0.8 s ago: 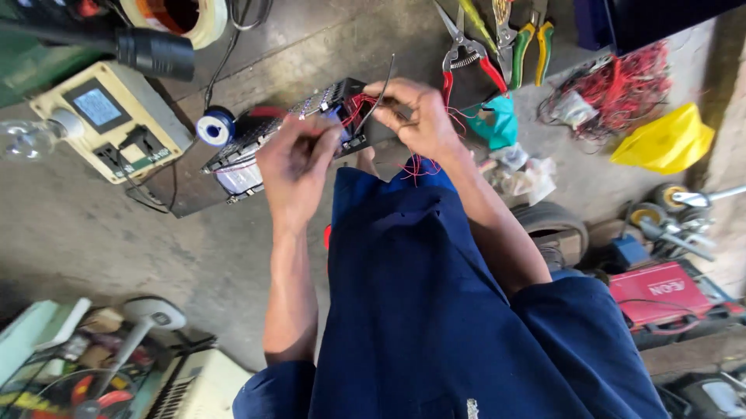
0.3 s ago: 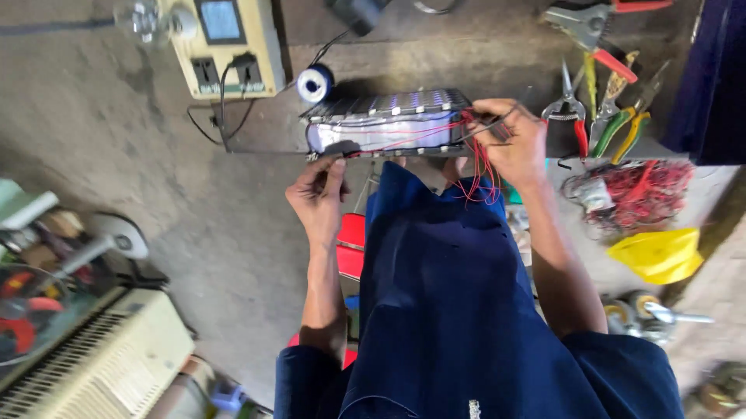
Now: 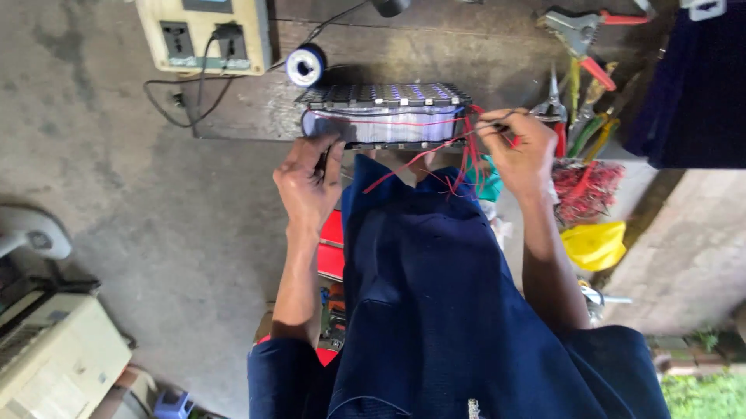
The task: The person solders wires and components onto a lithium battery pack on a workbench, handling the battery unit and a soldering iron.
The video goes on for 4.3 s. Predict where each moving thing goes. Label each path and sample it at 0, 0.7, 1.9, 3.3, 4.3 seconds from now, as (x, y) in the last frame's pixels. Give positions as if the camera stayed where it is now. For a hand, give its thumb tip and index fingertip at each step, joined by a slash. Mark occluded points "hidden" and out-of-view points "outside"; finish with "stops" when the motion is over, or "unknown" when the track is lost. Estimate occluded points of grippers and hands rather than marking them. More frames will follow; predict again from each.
thin red wire: (429, 151) (450, 161) (416, 129) (430, 121) (427, 123)
left hand: (342, 140)/(340, 139) (418, 189)/(426, 181) (381, 137)/(382, 130) (337, 137)/(332, 129) (323, 150)/(325, 144)
right hand: (480, 121)/(484, 116) (471, 125)/(474, 121) (451, 132)/(449, 129) (350, 129)/(344, 128) (354, 130)/(339, 131)

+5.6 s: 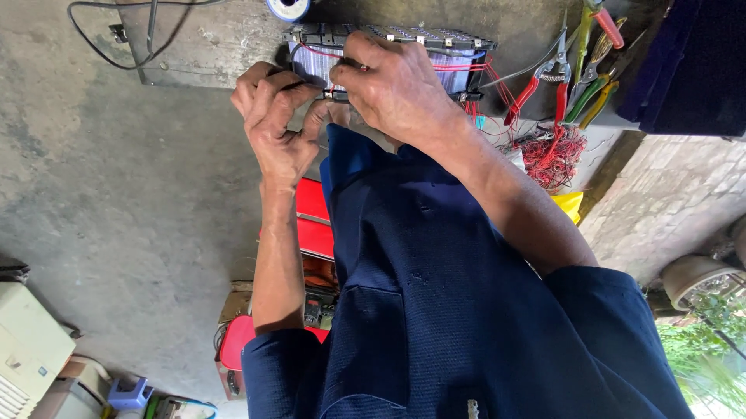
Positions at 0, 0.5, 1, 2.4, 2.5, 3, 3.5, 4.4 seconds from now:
thin red wire: (449, 69) (450, 69) (449, 68) (451, 66) (449, 67) (448, 66) (452, 67) (407, 81)
left hand: (325, 97)/(319, 96) (324, 97)/(326, 96) (328, 97)/(328, 97) (330, 100)/(309, 88) (329, 99)/(310, 88) (325, 105)/(326, 93) (325, 117)/(327, 92) (332, 103)/(327, 89)
right hand: (354, 77)/(346, 79) (353, 73)/(344, 80) (348, 83)/(340, 83) (344, 90)/(341, 91) (340, 92)/(339, 91) (344, 89)/(346, 90) (357, 81)/(335, 61) (402, 149)/(405, 142)

